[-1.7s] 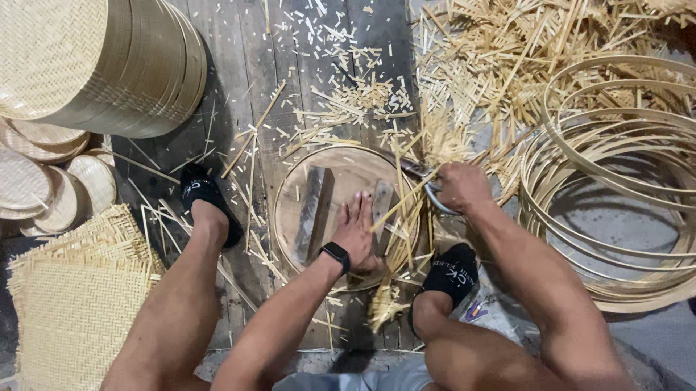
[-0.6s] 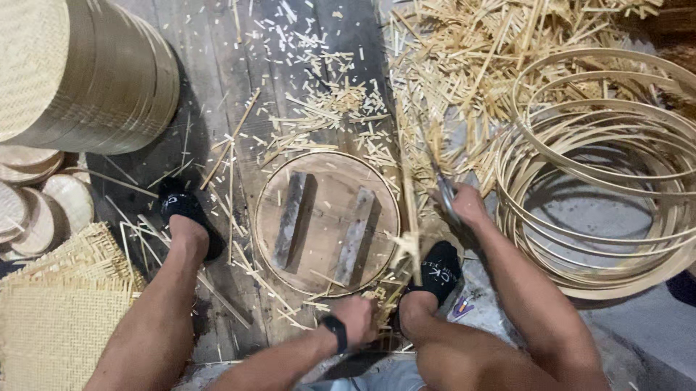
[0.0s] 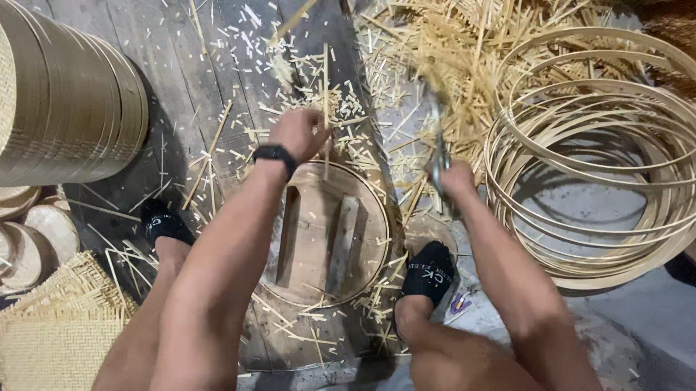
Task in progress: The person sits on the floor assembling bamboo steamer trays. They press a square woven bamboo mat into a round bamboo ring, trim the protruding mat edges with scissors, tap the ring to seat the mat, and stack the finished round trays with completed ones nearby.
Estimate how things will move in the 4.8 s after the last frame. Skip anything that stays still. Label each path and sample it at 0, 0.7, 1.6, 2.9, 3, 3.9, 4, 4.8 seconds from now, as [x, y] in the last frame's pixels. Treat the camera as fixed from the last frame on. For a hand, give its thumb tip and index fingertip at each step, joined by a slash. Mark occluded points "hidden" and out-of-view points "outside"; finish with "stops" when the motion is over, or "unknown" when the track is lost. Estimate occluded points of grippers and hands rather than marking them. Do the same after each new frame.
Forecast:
round wooden mold with two cleats: [321, 234] [321, 237] [322, 223] [321, 195] [311, 191] [392, 248] [403, 251] [348, 174]
round woven bamboo tray: [321, 235] [321, 238] [320, 225] [318, 200] [308, 196] [324, 195] [302, 189] [315, 180]
strip of bamboo mat trimmings: [287, 43] [263, 5] stops
left hand: [329, 128]/[319, 124] [345, 166]/[339, 163] [249, 206]/[252, 217] [299, 244]/[296, 239] [286, 242]/[272, 239] [270, 228]/[252, 198] [236, 207]/[219, 179] [220, 155]/[227, 158]
right hand: [423, 167]/[433, 175] [389, 217]/[395, 221] [396, 229]/[399, 229] [340, 199]/[352, 172] [309, 190]/[325, 164] [447, 239]/[421, 232] [444, 238]/[417, 233] [415, 239]/[407, 234]

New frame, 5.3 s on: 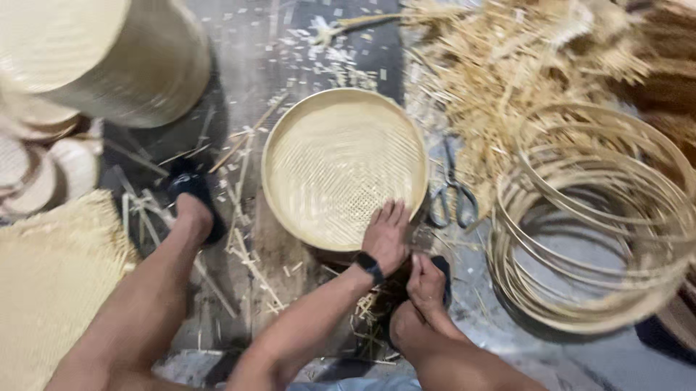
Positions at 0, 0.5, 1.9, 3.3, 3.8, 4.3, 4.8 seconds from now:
round woven bamboo tray: [345, 169] [182, 1] [52, 5] hidden hidden hidden hidden
square woven bamboo mat: [54, 304] [54, 304] [54, 304] [265, 161] [335, 192] [316, 184] [312, 180]
left hand: [402, 242]/[403, 207] [178, 101]/[185, 89] [184, 243]/[160, 225] [327, 263]/[339, 235] [283, 199]/[267, 195] [281, 205]/[270, 205] [286, 213]/[275, 210]
right hand: [414, 257]/[413, 255] [416, 249]/[416, 256] [417, 221]/[406, 232] [457, 200]/[433, 197] [413, 204]/[423, 196] [345, 229]/[345, 196] [348, 231]/[347, 198]

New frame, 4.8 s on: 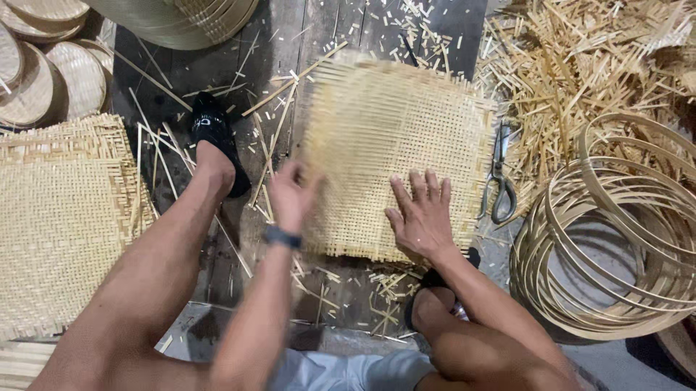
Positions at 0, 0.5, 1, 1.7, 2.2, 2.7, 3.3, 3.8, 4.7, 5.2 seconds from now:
square woven bamboo mat: [397, 161] [393, 167] [393, 172] [382, 175] [389, 172] stops
bamboo ring: [652, 185] [652, 185] [652, 185] [663, 205] outside [598, 91] [433, 167] [428, 212] [408, 141] [386, 160]
left hand: [323, 179]/[310, 174] [366, 246]/[384, 198] [361, 250]/[383, 202] [354, 245]/[357, 243] [371, 256]/[373, 263] [420, 163]/[441, 163] [284, 117]/[294, 142] [292, 128]/[314, 152] [269, 135]/[279, 113] [304, 159]/[296, 137]
right hand: [387, 210]/[393, 176] [392, 209]/[392, 180] [542, 237]/[546, 221] [616, 229]/[609, 223] [656, 236]/[656, 232] [652, 310]/[653, 258] [603, 133]/[594, 94] [589, 157]/[593, 107] [527, 165]/[533, 136] [466, 173]/[467, 161]

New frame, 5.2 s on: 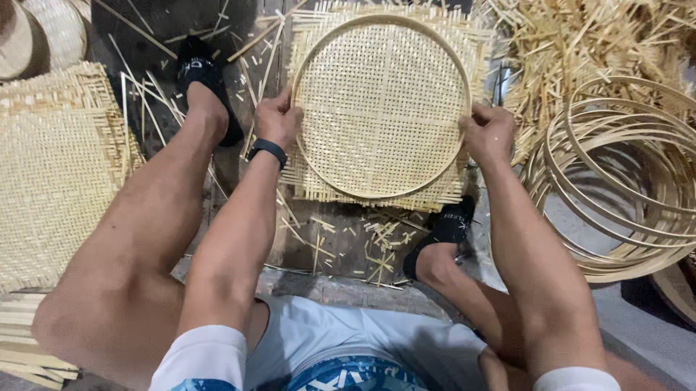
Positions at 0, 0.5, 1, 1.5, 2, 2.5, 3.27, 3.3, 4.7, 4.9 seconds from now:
square woven bamboo mat: [383, 106] [383, 106] [383, 106] [383, 106] [383, 106] [395, 113] [383, 126] stops
bamboo ring: [382, 108] [385, 111] [383, 114] [383, 113] [385, 114] [395, 114] [383, 127] [383, 127] [393, 124] [388, 122]
left hand: [297, 110]/[288, 87] [303, 115]/[295, 98] [299, 115]/[296, 108] [304, 118]/[298, 110] [304, 122]/[288, 102] [387, 33]/[383, 34] [386, 40]/[375, 55] [387, 40]/[374, 56] [334, 37]/[329, 40] [281, 81]/[280, 83]
right hand: [464, 119]/[466, 106] [465, 131]/[475, 118] [463, 135]/[470, 130] [464, 131]/[470, 126] [429, 146]/[456, 117] [349, 211]/[356, 165] [410, 43]/[408, 51] [410, 43]/[407, 53] [342, 203]/[344, 169] [405, 146]/[416, 116]

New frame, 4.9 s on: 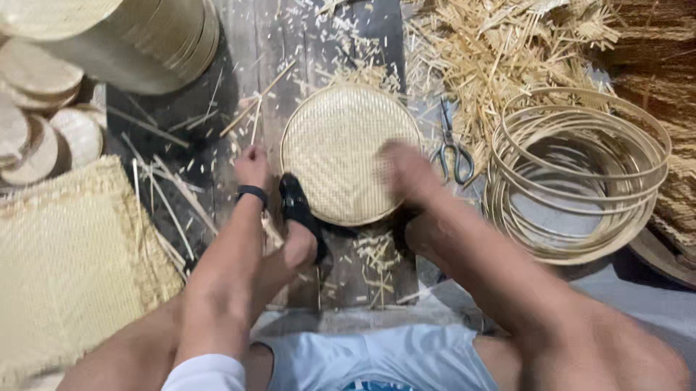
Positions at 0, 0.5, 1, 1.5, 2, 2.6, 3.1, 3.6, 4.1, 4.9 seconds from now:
metal scissors: [449, 143] [449, 143] [449, 143] [449, 143] [449, 143] [449, 143] [449, 143] [446, 157] [435, 180] [431, 146]
round wooden mold with two cleats: hidden hidden [349, 134] [358, 176] [354, 173] [353, 193] [350, 197] [351, 187] [359, 169] [359, 173]
square woven bamboo mat: [351, 154] [351, 161] [352, 171] [356, 178] [353, 176] [352, 195] [349, 198] [350, 189] [358, 171] [358, 175]
bamboo ring: [351, 154] [351, 161] [352, 174] [358, 179] [354, 176] [353, 195] [350, 199] [351, 189] [359, 171] [359, 175]
left hand: [263, 142]/[262, 144] [272, 142]/[273, 156] [224, 124]/[262, 113] [292, 168]/[271, 164] [335, 192]/[300, 167] [378, 135]/[378, 113] [374, 145]/[373, 124] [346, 207]/[313, 181] [364, 193]/[314, 183] [358, 199]/[317, 177]
right hand: [370, 170]/[373, 145] [420, 136]/[419, 156] [489, 106]/[454, 104] [456, 144]/[442, 145] [376, 163]/[367, 130] [402, 166]/[412, 158] [404, 166]/[411, 162] [439, 188]/[444, 177] [435, 202]/[454, 199] [439, 171]/[453, 158]

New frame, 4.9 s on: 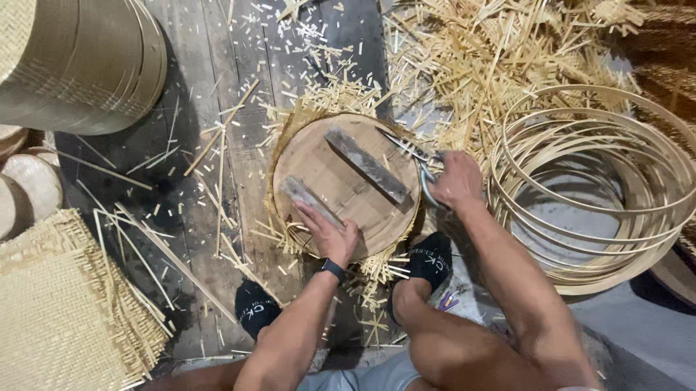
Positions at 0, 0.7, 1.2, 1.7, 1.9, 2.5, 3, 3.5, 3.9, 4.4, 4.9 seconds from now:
metal scissors: [422, 159] [447, 164] [499, 145] [414, 169] [420, 167] [405, 158] [412, 164] [419, 168] [407, 161] [402, 161] [407, 168]
round wooden mold with two cleats: [346, 188] [342, 193] [344, 199] [340, 197] [340, 199] [339, 201] [339, 202] [336, 204] [335, 203] [333, 206] [330, 212]
square woven bamboo mat: [345, 190] [341, 193] [343, 199] [340, 197] [340, 199] [339, 201] [339, 202] [336, 204] [335, 203] [333, 206] [330, 212]
bamboo ring: [346, 190] [342, 194] [344, 200] [340, 198] [340, 200] [339, 202] [339, 203] [336, 205] [335, 204] [333, 208] [330, 213]
left hand: [346, 220]/[297, 202] [400, 184]/[339, 156] [392, 218]/[357, 168] [384, 221]/[357, 173] [381, 225]/[358, 176] [358, 227]/[366, 189] [350, 238]/[369, 205] [343, 239]/[368, 220] [336, 247]/[363, 228] [366, 169]/[302, 183] [380, 193]/[310, 178]
right hand: [435, 181]/[449, 165] [441, 180]/[460, 172] [466, 153]/[471, 166] [432, 196]/[446, 183] [432, 181]/[439, 170] [427, 179]/[441, 167] [425, 177]/[444, 179] [418, 177]/[437, 168] [429, 172]/[429, 163] [427, 174]/[434, 170] [426, 182]/[430, 168]

